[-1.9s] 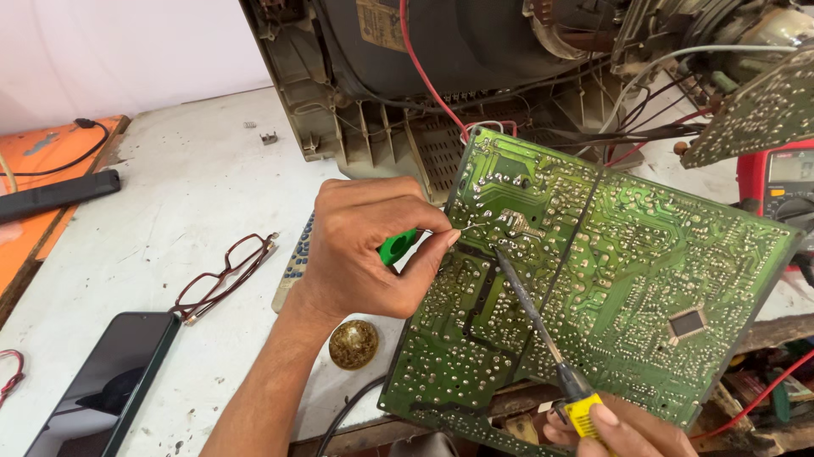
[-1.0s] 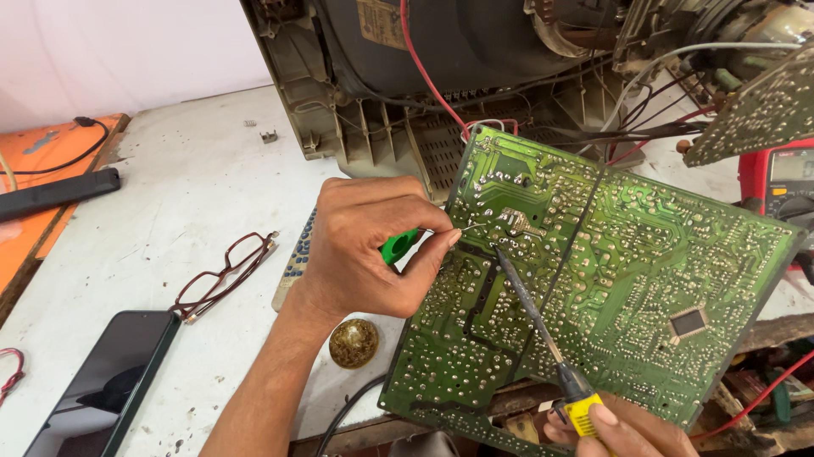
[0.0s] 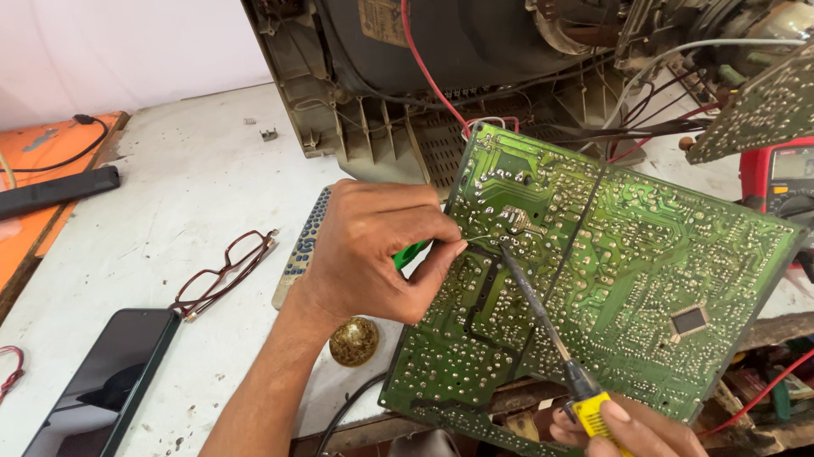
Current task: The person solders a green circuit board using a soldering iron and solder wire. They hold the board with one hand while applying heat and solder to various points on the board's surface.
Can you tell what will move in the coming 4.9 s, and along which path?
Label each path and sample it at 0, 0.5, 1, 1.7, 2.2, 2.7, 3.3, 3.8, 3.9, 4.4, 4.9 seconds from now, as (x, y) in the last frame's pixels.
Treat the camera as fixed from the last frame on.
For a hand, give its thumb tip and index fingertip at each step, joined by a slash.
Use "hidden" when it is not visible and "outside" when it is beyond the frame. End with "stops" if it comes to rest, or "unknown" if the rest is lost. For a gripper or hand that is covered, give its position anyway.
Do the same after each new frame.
yellow soldering iron: (593, 409) (591, 406) (592, 407) (588, 407) (584, 410) (589, 409) (591, 411) (589, 409) (588, 409) (591, 407) (638, 374)
right hand: (617, 436)/(618, 396) (610, 432)/(601, 400) (613, 428)/(599, 393) (615, 419)/(620, 383) (606, 427)/(616, 399) (601, 438)/(609, 408) (602, 440)/(614, 412) (603, 435)/(615, 412) (595, 440)/(609, 416) (620, 425)/(609, 385) (696, 390)/(669, 357)

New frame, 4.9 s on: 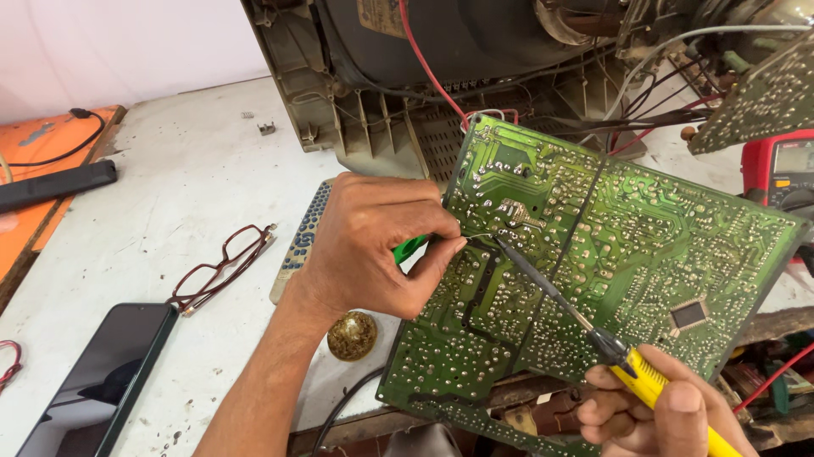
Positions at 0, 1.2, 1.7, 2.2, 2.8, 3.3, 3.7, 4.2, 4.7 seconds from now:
yellow soldering iron: (633, 368) (605, 391) (610, 393) (598, 394) (590, 397) stops
right hand: (691, 383)/(664, 351) (631, 422)/(631, 381) (642, 423)/(639, 382) (630, 411)/(629, 374) (604, 429)/(609, 395) (601, 429)/(607, 397) (609, 426)/(613, 394) (609, 426)/(613, 391) (604, 436)/(608, 402)

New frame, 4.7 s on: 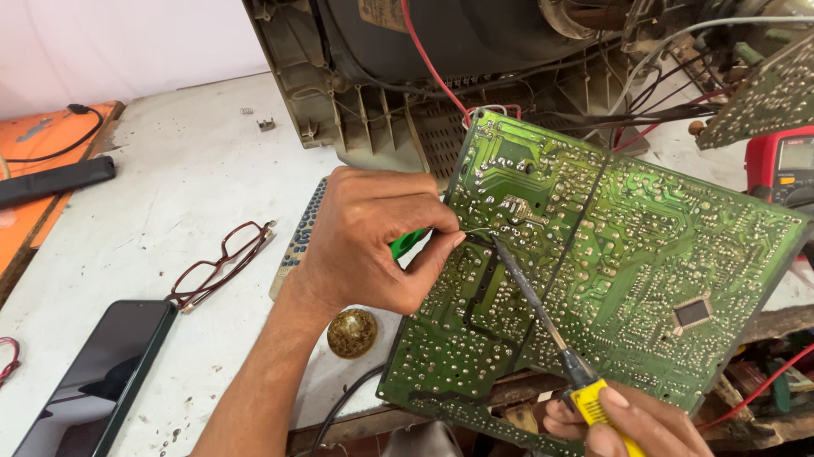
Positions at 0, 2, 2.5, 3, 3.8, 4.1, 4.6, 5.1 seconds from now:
yellow soldering iron: (589, 397) (641, 384) (640, 385) (639, 386) (634, 387) (632, 378) (667, 364) (672, 345)
green spool of solder wire: (406, 242) (413, 232) (413, 234) (416, 238) (418, 239) (409, 239) (422, 225) (420, 228)
left hand: (447, 234)/(442, 238) (457, 230)/(446, 234) (453, 232)/(446, 239) (456, 235)/(448, 243) (455, 237)/(447, 245) (451, 232)/(446, 241) (463, 223)/(456, 228) (463, 227)/(456, 234)
right hand: (604, 436)/(609, 402) (662, 371)/(619, 408) unknown

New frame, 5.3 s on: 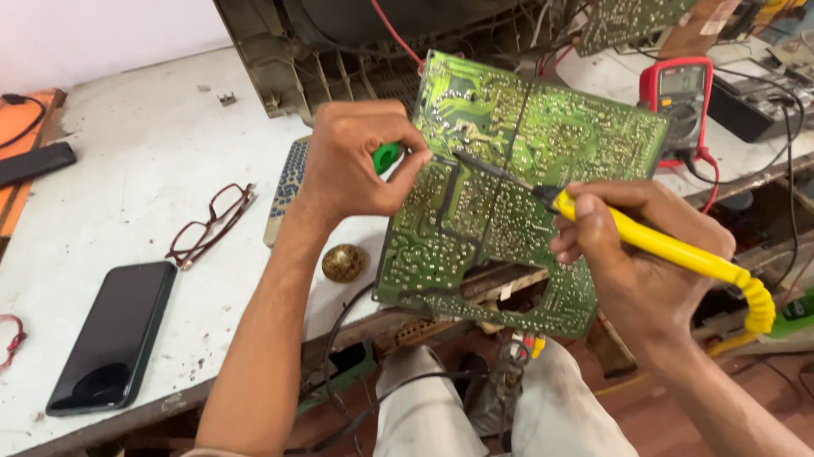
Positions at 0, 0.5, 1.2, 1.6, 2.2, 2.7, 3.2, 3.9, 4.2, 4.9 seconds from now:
green spool of solder wire: (385, 157) (386, 158) (389, 162) (393, 164) (391, 159) (391, 160) (390, 161) (382, 156) (361, 145) (329, 221)
left hand: (418, 151)/(412, 152) (416, 155)/(412, 153) (417, 158)/(412, 159) (416, 161)/(414, 161) (414, 156)/(420, 149) (414, 158)/(419, 153) (415, 160)/(418, 155) (409, 151)/(414, 147) (393, 139)/(396, 135) (356, 200)/(351, 197)

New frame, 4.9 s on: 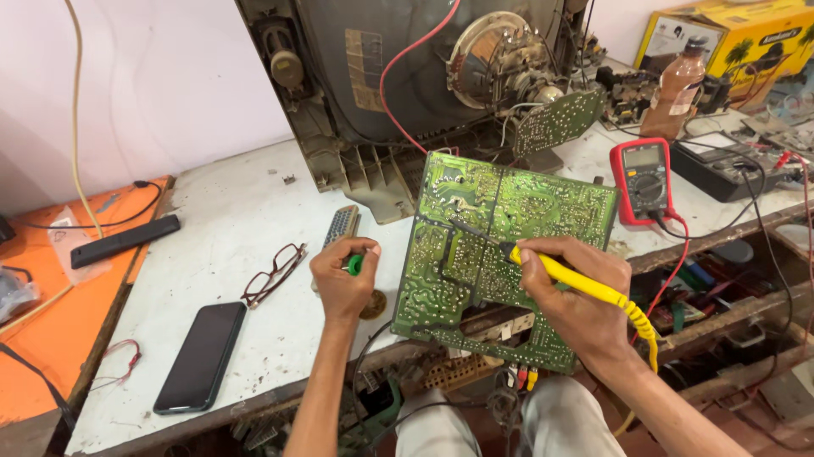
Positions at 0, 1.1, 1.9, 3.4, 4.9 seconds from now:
green spool of solder wire: (355, 264) (398, 258) (386, 204) (396, 220) (400, 225)
left hand: (374, 248)/(371, 246) (418, 242)/(415, 227) (416, 199)/(416, 182) (422, 214)/(420, 194) (421, 216)/(425, 198)

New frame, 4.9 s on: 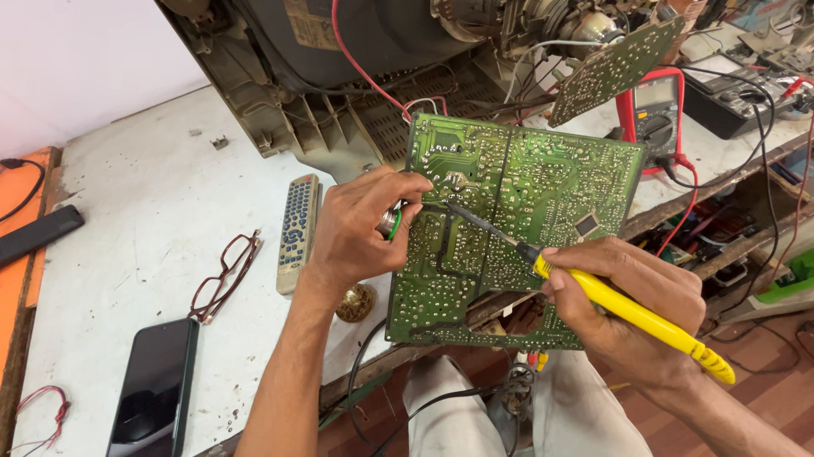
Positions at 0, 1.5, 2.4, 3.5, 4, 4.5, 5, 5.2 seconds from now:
yellow soldering iron: (548, 267) (544, 268) (545, 270) (552, 257) (572, 233) (577, 222) stops
right hand: (560, 264)/(555, 250) (550, 269)/(554, 258) (551, 268)/(553, 258) (563, 254)/(559, 243) (592, 223)/(574, 219) (604, 207)/(579, 207) stops

